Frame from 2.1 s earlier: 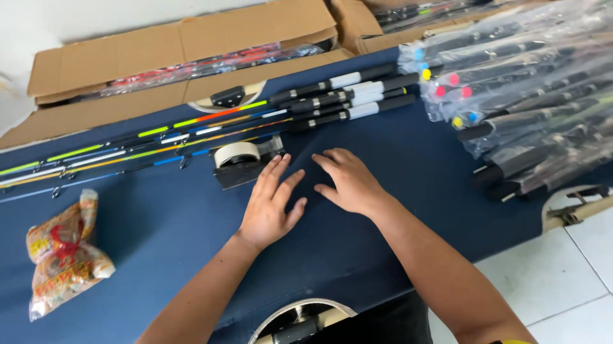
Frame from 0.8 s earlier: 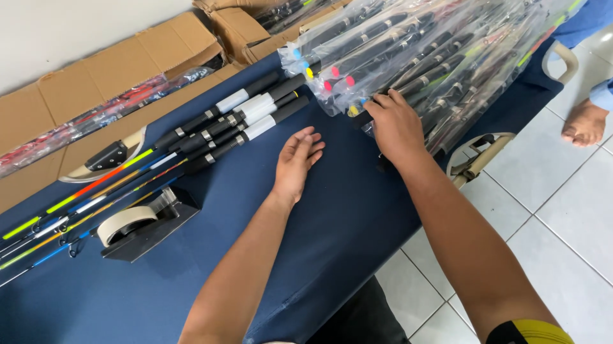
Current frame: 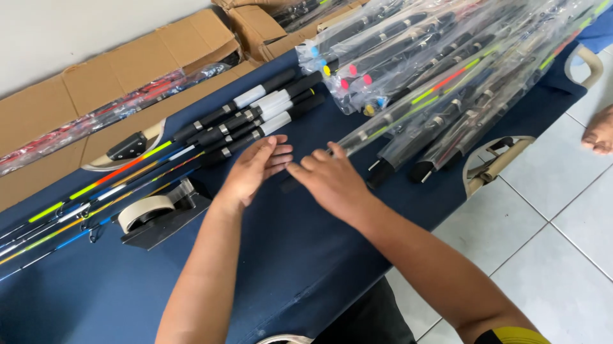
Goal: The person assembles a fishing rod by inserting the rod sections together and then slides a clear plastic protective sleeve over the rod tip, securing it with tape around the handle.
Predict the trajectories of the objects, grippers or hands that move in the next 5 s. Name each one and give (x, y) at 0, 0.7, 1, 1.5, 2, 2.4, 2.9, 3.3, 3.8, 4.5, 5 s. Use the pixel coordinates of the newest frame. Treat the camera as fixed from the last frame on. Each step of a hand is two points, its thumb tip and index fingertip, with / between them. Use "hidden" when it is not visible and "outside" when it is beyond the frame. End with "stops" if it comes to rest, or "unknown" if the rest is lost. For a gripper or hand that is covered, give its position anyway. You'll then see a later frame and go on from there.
neon fishing rod section with black handle: (402, 107) (334, 164) (318, 174) (292, 189) (290, 187) (281, 186) (277, 194) (254, 211) (234, 226) (217, 238) (194, 252)
thin neon fishing rod tip section: (407, 115) (343, 167) (324, 180) (306, 190) (306, 185) (301, 185) (296, 190) (278, 201) (260, 218) (246, 224) (225, 230)
clear plastic rod sleeve: (441, 86) (370, 137) (354, 149) (327, 169) (319, 169) (308, 173) (308, 176) (311, 172) (307, 177) (308, 174) (307, 164)
left hand: (270, 139)/(285, 140) (250, 190)/(255, 182) (203, 205)/(212, 191) (169, 268)/(168, 245) (198, 274)/(176, 244) (177, 263)/(164, 246) (176, 270)/(167, 246) (160, 284)/(147, 278) (177, 272)/(160, 267) (196, 269)/(179, 252) (187, 271)/(162, 267)
right hand: (305, 177)/(293, 167) (243, 246)/(242, 241) (222, 257)/(220, 249) (195, 280)/(180, 258) (252, 230)/(247, 218) (236, 226)/(226, 219) (230, 239)/(216, 227) (239, 234)/(234, 222) (237, 240)/(227, 227) (231, 241)/(228, 233) (241, 223)/(242, 216)

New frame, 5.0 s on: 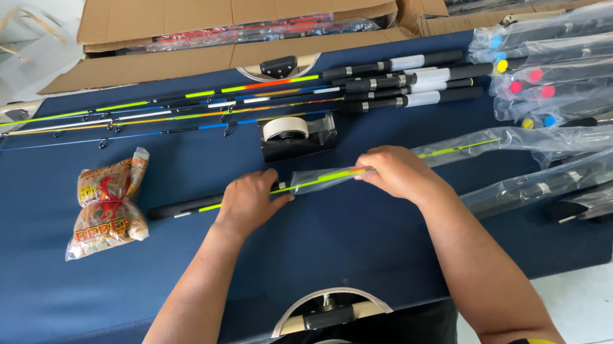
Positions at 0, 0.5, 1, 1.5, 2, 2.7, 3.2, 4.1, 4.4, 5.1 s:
neon fishing rod section with black handle: (305, 183) (284, 185) (261, 176) (258, 185) (234, 189) (225, 194) (217, 199) (213, 199) (219, 201) (244, 204)
thin neon fishing rod tip section: (340, 177) (339, 175) (299, 171) (291, 181) (268, 189) (255, 194) (236, 202) (232, 201) (238, 204) (264, 208)
clear plastic rod sleeve: (460, 147) (467, 138) (460, 146) (458, 151) (458, 150) (475, 131) (480, 134) (498, 136) (504, 132) (468, 145)
tied printed bag of rubber bands: (108, 205) (102, 207) (68, 194) (68, 196) (59, 193) stops
left hand: (291, 198)/(271, 184) (289, 194)/(272, 183) (248, 191)/(230, 178) (295, 188)/(279, 182) (298, 192)/(282, 180) (298, 192)/(275, 187) (313, 193)/(294, 181) (304, 187)/(289, 188) (312, 194)/(297, 193) (325, 207)/(310, 160)
right hand: (358, 176)/(361, 170) (364, 171)/(369, 166) (354, 166)/(355, 161) (347, 177)/(349, 171) (348, 174)/(349, 167) (377, 177)/(378, 167) (374, 180)/(371, 173) (391, 174)/(388, 168) (399, 135)/(397, 135) (325, 184)/(316, 166)

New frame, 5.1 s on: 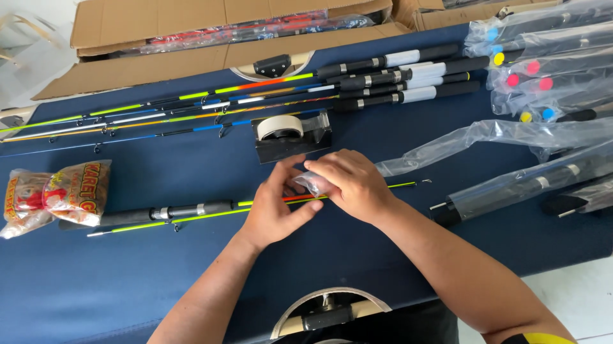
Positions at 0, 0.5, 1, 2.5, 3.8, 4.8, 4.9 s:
clear plastic rod sleeve: (460, 139) (459, 142) (457, 145) (453, 142) (411, 156) (367, 155) (363, 159)
left hand: (319, 205)/(303, 158) (305, 184)/(301, 177) (305, 193)/(306, 182) (309, 182)/(304, 171) (213, 156)/(199, 145) (258, 162)/(266, 157) (255, 160)/(263, 159)
right hand: (318, 182)/(308, 164) (316, 186)/(306, 164) (316, 180)/(311, 168) (320, 179)/(318, 170) (330, 162)/(325, 150) (322, 169)/(326, 136) (324, 168)/(329, 134)

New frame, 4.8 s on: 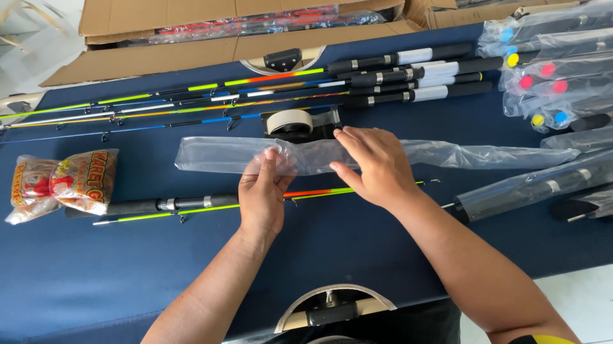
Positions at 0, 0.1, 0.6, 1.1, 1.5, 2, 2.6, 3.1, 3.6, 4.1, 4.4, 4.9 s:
clear plastic rod sleeve: (378, 153) (375, 157) (362, 163) (359, 159) (354, 158) (331, 159) (322, 158) (306, 169) (275, 157) (270, 156) (266, 156) (259, 153)
left hand: (268, 156)/(276, 151) (265, 154)/(273, 153) (244, 148)/(248, 149) (227, 148)/(235, 150) (233, 147)/(238, 147) (240, 151)/(244, 139) (225, 151)/(235, 142) (277, 161)/(287, 154) (221, 146)/(225, 136) (213, 143)/(206, 124) (224, 145)/(220, 126) (277, 157)/(281, 142)
right hand: (333, 165)/(339, 132) (335, 165)/(341, 130) (343, 163)/(352, 148) (353, 153)/(365, 155) (353, 157)/(363, 155) (346, 161)/(354, 157) (346, 162)/(354, 157) (334, 174)/(341, 166) (349, 170)/(358, 166) (383, 139)/(367, 161) (368, 171)/(360, 167) (360, 177)/(350, 169)

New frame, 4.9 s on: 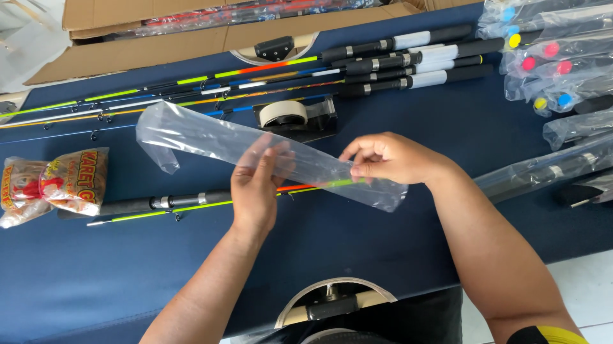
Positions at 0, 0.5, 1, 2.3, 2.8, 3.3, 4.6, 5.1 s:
clear plastic rod sleeve: (249, 148) (239, 149) (250, 131) (327, 86) (302, 107) (305, 111) (313, 80) (310, 79)
left hand: (268, 152)/(272, 136) (219, 135)/(210, 113) (263, 149)/(262, 121) outside (280, 53)/(285, 55) (297, 90)/(290, 77) (319, 175)/(320, 177) (317, 175)/(315, 174)
right hand: (353, 169)/(343, 161) (357, 194)/(347, 194) (337, 210)/(329, 208) (332, 213)/(328, 214) (330, 203)/(321, 193) (327, 196)/(319, 184) (330, 186)/(323, 182) (328, 180)/(330, 175)

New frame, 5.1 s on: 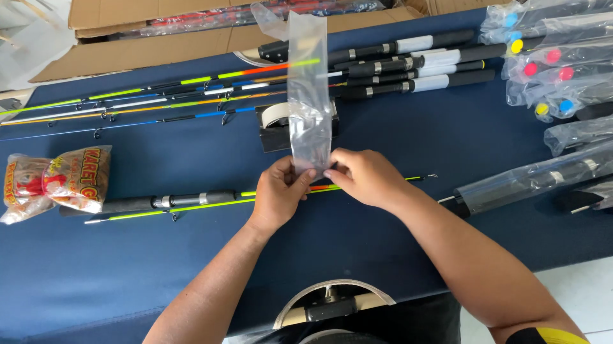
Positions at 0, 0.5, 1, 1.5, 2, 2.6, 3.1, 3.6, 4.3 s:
neon fishing rod section with black handle: (239, 195) (239, 195) (239, 195) (239, 195) (239, 195) (239, 195) (239, 195) (239, 195) (256, 192)
clear plastic rod sleeve: (308, 76) (306, 73) (317, 76) (325, 79) (311, 79) (310, 77) (326, 85) (286, 105) (294, 116)
left hand: (315, 172)/(312, 172) (309, 168)/(308, 169) (306, 166)/(308, 168) (323, 180)/(311, 170) (436, 222)/(407, 215) (244, 156)/(199, 125) (280, 172)/(289, 165) (284, 179)/(292, 165) (294, 195)/(295, 157)
right hand: (325, 177)/(328, 172) (333, 165)/(338, 163) (327, 165)/(306, 150) (319, 177)/(304, 150) (315, 178)/(299, 158) (319, 174)/(304, 157) (314, 182)/(301, 163) (316, 206)/(316, 201) (325, 187)/(331, 178)

